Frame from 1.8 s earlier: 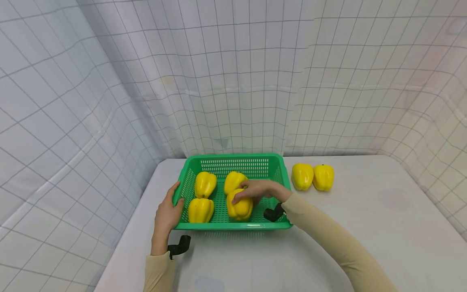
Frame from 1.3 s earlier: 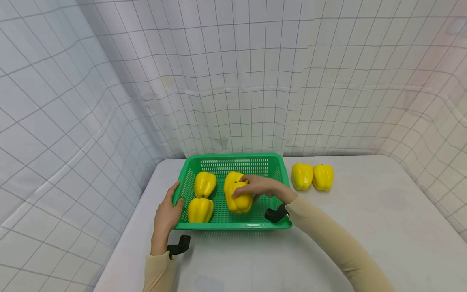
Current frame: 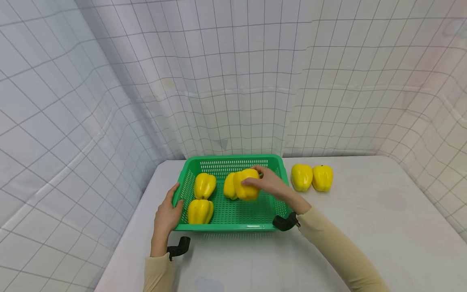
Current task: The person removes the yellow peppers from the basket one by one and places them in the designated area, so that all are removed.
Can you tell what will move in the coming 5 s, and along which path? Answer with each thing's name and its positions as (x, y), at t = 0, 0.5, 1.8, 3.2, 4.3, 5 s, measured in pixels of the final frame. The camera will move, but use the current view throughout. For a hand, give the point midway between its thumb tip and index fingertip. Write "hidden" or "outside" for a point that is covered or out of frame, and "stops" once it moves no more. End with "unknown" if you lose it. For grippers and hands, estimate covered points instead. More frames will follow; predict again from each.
yellow bell pepper: (247, 185) (256, 176) (283, 168) (329, 165) (350, 167) (351, 171)
right hand: (237, 178) (247, 167) (278, 159) (326, 157) (347, 159) (349, 163)

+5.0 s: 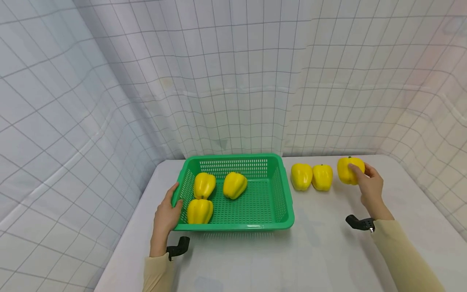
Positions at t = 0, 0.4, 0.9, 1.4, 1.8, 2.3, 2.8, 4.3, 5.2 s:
yellow bell pepper: (351, 170) (350, 172) (347, 174) (345, 175) (344, 176) (343, 176) hidden (343, 175) (343, 175)
right hand: (349, 162) (349, 164) (347, 166) (344, 168) stops

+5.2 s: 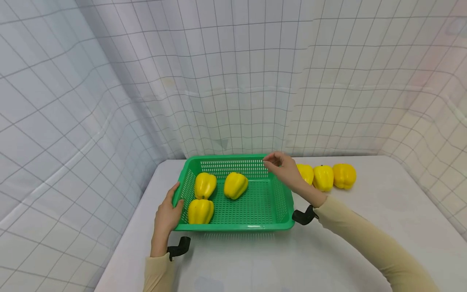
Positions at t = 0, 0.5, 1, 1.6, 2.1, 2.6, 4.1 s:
yellow bell pepper: (236, 185) (236, 185) (236, 185) (235, 185) (235, 185) (235, 186) (239, 195)
right hand: (256, 162) (239, 170) (232, 175) (228, 174) (226, 172) (225, 175) (226, 187)

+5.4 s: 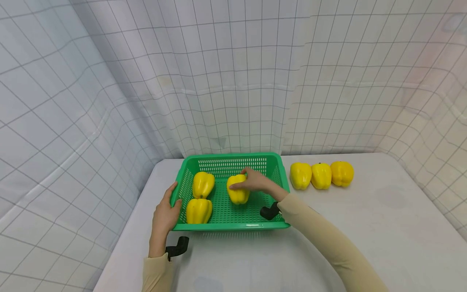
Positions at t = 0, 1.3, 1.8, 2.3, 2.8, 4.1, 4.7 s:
yellow bell pepper: (239, 189) (244, 176) (257, 172) (273, 168) (295, 166) (333, 167) (356, 168)
right hand: (229, 181) (234, 168) (249, 162) (268, 158) (291, 156) (332, 159) (355, 160)

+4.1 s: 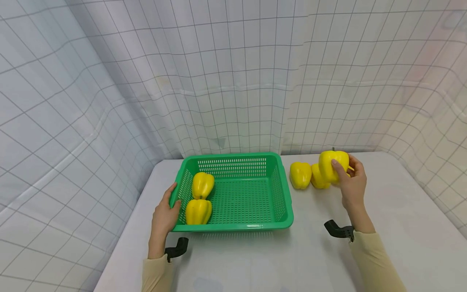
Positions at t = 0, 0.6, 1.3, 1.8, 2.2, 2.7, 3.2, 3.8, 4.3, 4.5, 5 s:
yellow bell pepper: (333, 166) (356, 167) (370, 166) (370, 169) (367, 172) (365, 174) stops
right hand: (332, 158) (356, 159) (370, 158) (368, 160) (367, 164) (365, 167) (366, 168) (366, 169) (366, 171) (368, 170) (362, 165)

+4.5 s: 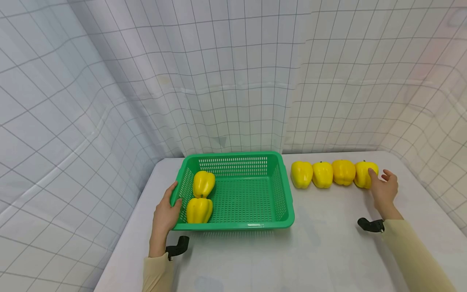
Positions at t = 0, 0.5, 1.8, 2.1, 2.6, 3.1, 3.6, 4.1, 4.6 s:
right hand: (370, 170) (364, 165) (292, 165) (276, 172) (251, 181) (224, 188) (204, 195) (200, 203) (197, 205)

